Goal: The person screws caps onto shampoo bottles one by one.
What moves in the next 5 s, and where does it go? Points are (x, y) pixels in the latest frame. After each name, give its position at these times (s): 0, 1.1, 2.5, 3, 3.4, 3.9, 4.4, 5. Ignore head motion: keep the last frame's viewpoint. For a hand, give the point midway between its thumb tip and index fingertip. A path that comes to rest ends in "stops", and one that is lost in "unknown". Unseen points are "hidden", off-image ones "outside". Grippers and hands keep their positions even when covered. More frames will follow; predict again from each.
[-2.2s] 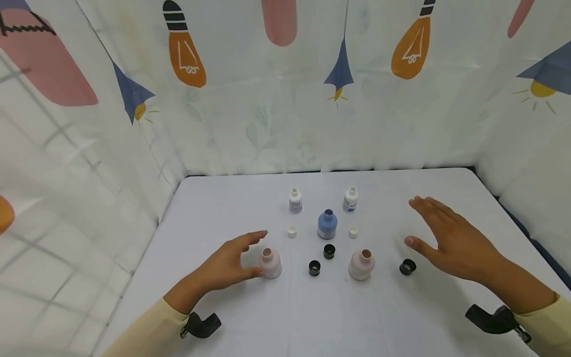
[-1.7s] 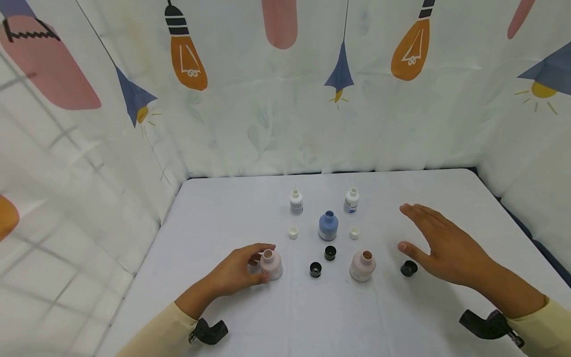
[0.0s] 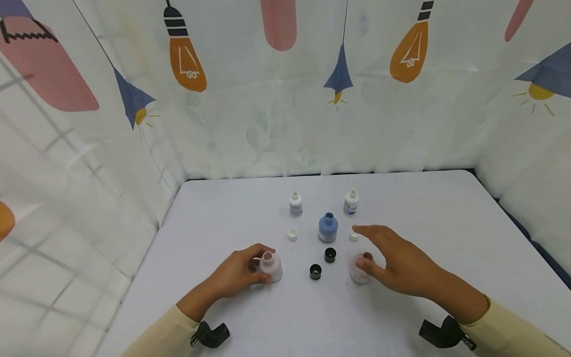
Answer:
right hand: (347, 248) (325, 258) (304, 274) stops

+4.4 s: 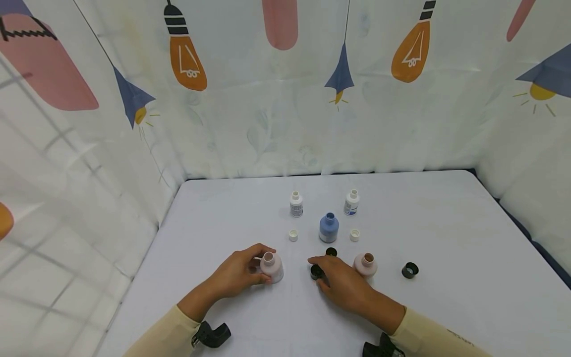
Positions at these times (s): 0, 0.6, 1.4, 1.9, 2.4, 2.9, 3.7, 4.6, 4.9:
black screw cap: (317, 272) (315, 271) (315, 266) (311, 265) (312, 263) (312, 261) (309, 260) (300, 257) (298, 256)
left hand: (264, 270) (265, 269) (264, 270) (264, 270) (264, 270) (269, 271) (276, 273) stops
right hand: (305, 275) (304, 276) (304, 270) (302, 270) (303, 269) (302, 266) (301, 267) (290, 262) (287, 262)

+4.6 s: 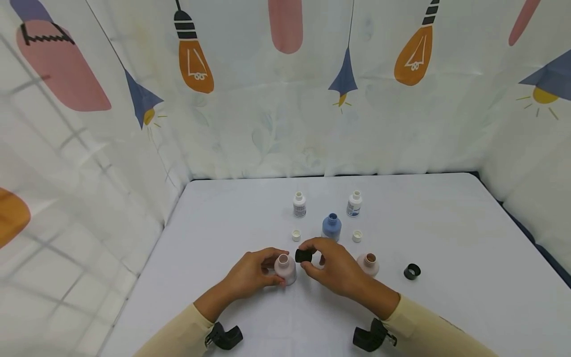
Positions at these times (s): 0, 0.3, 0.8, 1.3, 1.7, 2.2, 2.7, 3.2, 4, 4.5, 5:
black screw cap: (303, 256) (301, 255) (297, 256) (295, 256) (291, 255) (286, 256) stops
right hand: (293, 261) (290, 261) (285, 262) (282, 262) (279, 261) (274, 259) (270, 263) (270, 264) (274, 265) (273, 266) (270, 264)

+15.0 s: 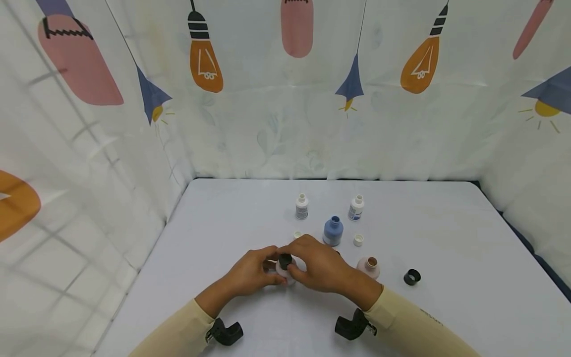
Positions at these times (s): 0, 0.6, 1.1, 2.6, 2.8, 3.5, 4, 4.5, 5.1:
pale pink shampoo bottle: (285, 271) (286, 271) (286, 270) (285, 271) (285, 269) (275, 260) (266, 248) (261, 238) (254, 230)
black screw cap: (285, 260) (285, 259) (285, 260) (285, 259) (285, 257) (272, 246) (263, 235) (257, 226) (250, 217)
left hand: (279, 274) (279, 274) (278, 274) (279, 271) (279, 270) (266, 258) (256, 247) (250, 238) (243, 229)
right hand: (273, 263) (273, 262) (274, 263) (274, 262) (278, 260) (293, 262) (307, 260) (320, 256) (327, 256)

